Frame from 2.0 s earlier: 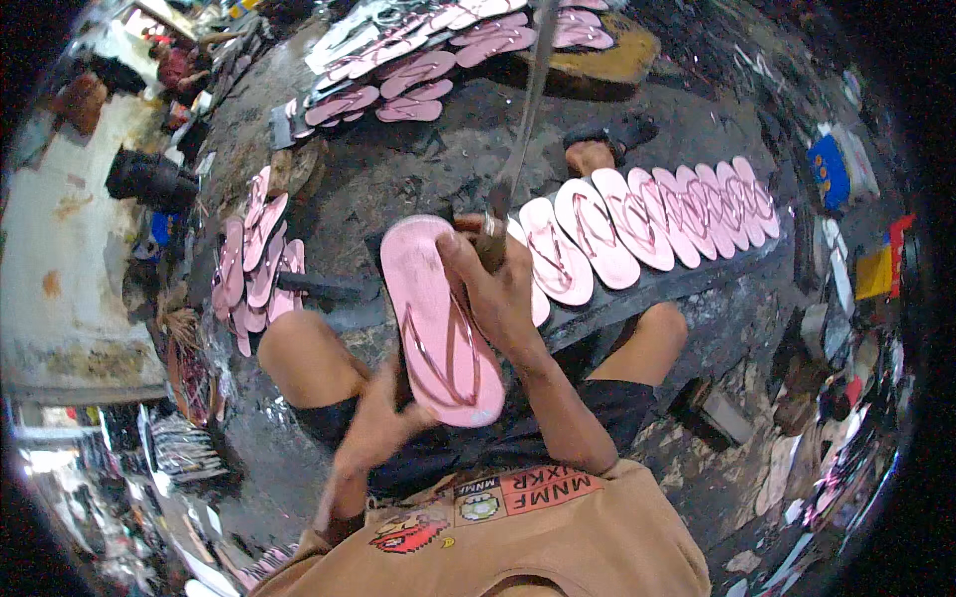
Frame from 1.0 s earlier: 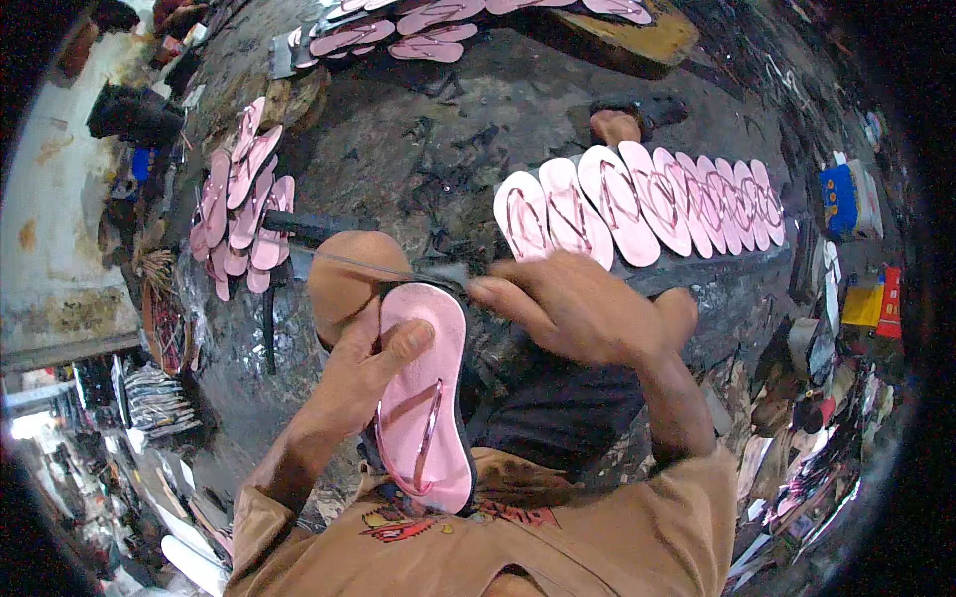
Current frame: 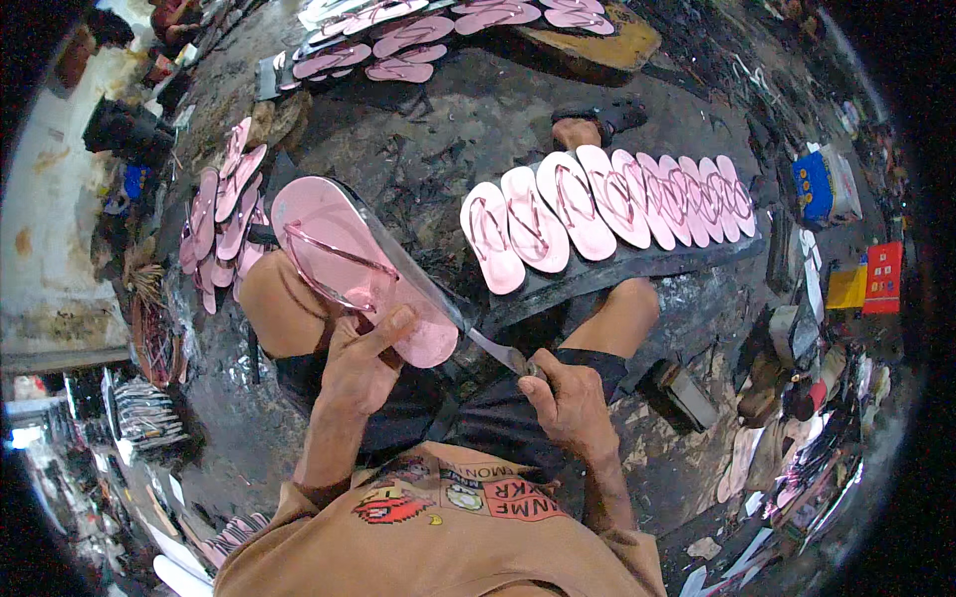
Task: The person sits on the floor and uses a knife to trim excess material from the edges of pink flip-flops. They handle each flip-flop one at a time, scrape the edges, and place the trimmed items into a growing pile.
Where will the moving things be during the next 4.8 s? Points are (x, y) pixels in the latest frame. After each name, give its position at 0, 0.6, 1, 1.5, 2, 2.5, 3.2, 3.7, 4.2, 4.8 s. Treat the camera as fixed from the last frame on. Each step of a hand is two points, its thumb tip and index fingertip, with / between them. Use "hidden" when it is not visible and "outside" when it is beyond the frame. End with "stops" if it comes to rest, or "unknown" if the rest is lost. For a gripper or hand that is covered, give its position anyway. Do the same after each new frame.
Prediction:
long knife: (475, 337) (360, 145) (414, 169) (448, 409) (372, 289) (410, 242) (493, 318) (430, 325) (479, 315) (527, 304)
pink flip-flop: (363, 272) (377, 327) (377, 332) (385, 395) (398, 406) (394, 388) (376, 281) (364, 334) (230, 138) (230, 138)
pink flip-flop: (490, 237) (490, 237) (490, 237) (490, 237) (490, 237) (490, 237) (490, 237) (490, 237) (490, 237) (439, 194)
pink flip-flop: (533, 219) (533, 219) (533, 219) (533, 219) (533, 219) (533, 219) (533, 219) (533, 219) (533, 219) (503, 183)
black rubber sheet with attached pink flip-flops: (624, 216) (624, 216) (624, 216) (624, 216) (624, 216) (624, 216) (624, 216) (624, 216) (624, 216) (599, 211)
left hand: (397, 316)/(393, 288) (408, 399)/(398, 342) (332, 281)/(334, 263) (338, 322)/(351, 303) (371, 321)/(380, 302) (361, 313)/(382, 299) (377, 280)/(388, 260) (394, 362)/(382, 329) (356, 221)/(365, 220) (451, 196)/(451, 218)
right hand: (519, 378)/(537, 375) (415, 215)/(423, 222) (393, 296)/(405, 276) (496, 480)/(503, 472) (458, 350)/(478, 345) (433, 278)/(446, 281) (513, 396)/(523, 397) (489, 378)/(488, 361) (692, 351)/(668, 349) (525, 399)/(531, 408)

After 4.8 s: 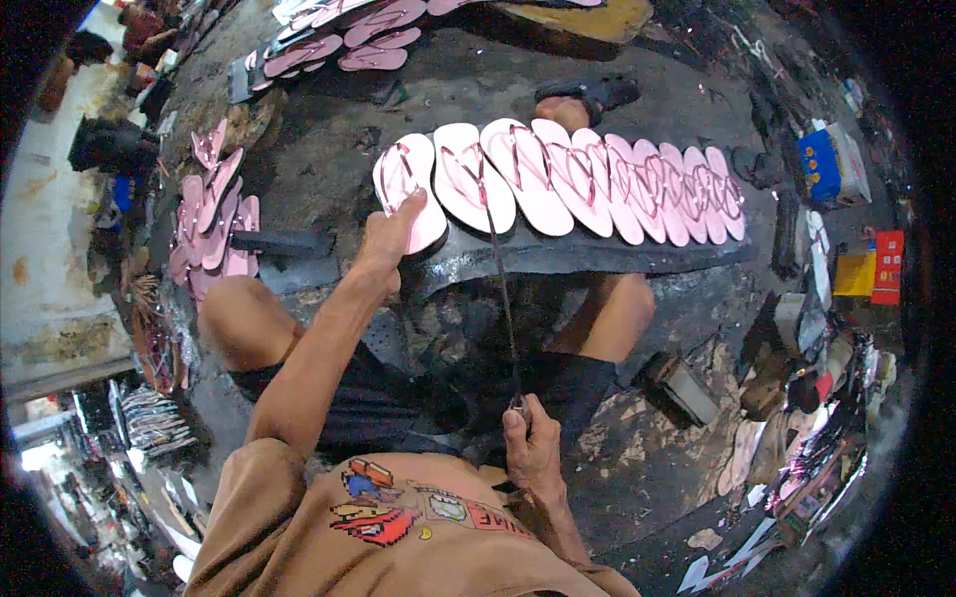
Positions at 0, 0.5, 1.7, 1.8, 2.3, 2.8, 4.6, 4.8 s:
long knife: (506, 306) (476, 302) (443, 153) (439, 138) (452, 342) (394, 334) (431, 397) (436, 388)
pink flip-flop: (408, 194) (406, 209) (318, 266) (305, 273) (308, 398) (331, 409) (327, 327) (334, 325)
pink flip-flop: (474, 178) (469, 193) (462, 242) stops
left hand: (421, 195)/(427, 215) (421, 213)/(427, 224) (310, 333)/(338, 332) (321, 340)/(335, 332) (284, 308)/(296, 289) (324, 337)/(333, 312) (357, 379)/(353, 355) (364, 384)/(348, 356)
right hand: (504, 407)/(513, 414) (471, 321)/(480, 335) (365, 246)/(366, 259) (392, 218)/(372, 237) (450, 371)/(452, 351) (448, 407)/(466, 395) (452, 434)/(459, 426) (455, 434)/(461, 422)

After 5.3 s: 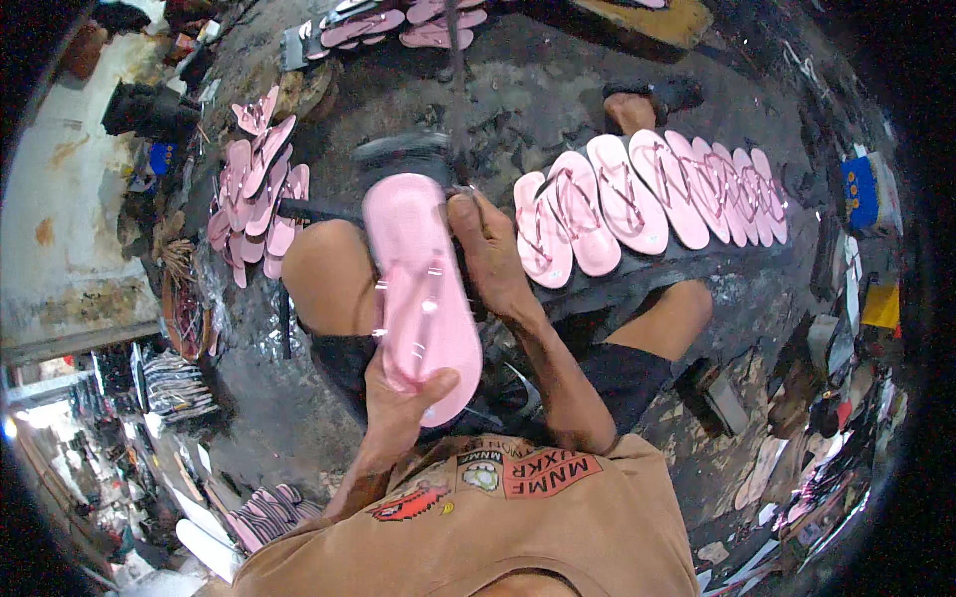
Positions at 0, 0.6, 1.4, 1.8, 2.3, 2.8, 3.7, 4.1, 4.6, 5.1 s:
long knife: (457, 112) (485, 380) (408, 257) (542, 124) (499, 312) (480, 340) (527, 363) (545, 371) (527, 364) (536, 304)
pink flip-flop: (421, 298) (417, 392) (419, 378) (382, 214) (400, 291) (396, 297) hidden hidden hidden hidden
pink flip-flop: (541, 228) (541, 228) (541, 228) (541, 228) (541, 228) (541, 228) (531, 209) (496, 186) (501, 180) (509, 194)
left hand: (456, 382)/(413, 331) (376, 291)/(398, 279) (410, 290)/(425, 265) (442, 221)/(435, 200) (421, 314)/(436, 283) (437, 343)/(434, 316) (569, 233)/(556, 243) (492, 204)/(504, 217) (490, 203)/(501, 217) (500, 225)/(513, 230)
right hand: (451, 213)/(453, 228) (537, 458)/(539, 456) (474, 260)/(487, 256) (535, 276)/(541, 277) (556, 408)/(574, 404) (540, 399)/(553, 387) (677, 345)/(670, 336) (543, 400)/(549, 407) (537, 368)/(547, 380) (535, 324)/(539, 334)

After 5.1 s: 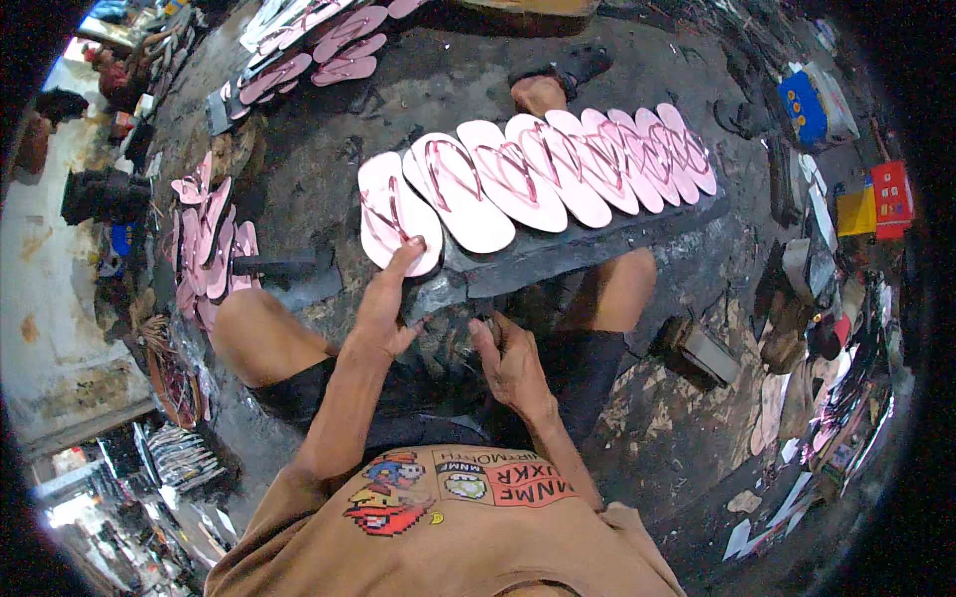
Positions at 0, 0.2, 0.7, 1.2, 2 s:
long knife: (478, 309) (476, 303) (446, 224) (407, 128) (445, 373)
pink flip-flop: (397, 215) (405, 217) (406, 226) (331, 297) (362, 408)
left hand: (419, 242)/(437, 243) (425, 249)/(442, 251) (425, 249)/(436, 258) (359, 391)/(368, 372) (321, 329)/(341, 313)
right hand: (480, 328)/(490, 337) (471, 314)/(483, 312) (448, 272)/(465, 274) (381, 207)/(368, 234) (503, 436)/(515, 428)

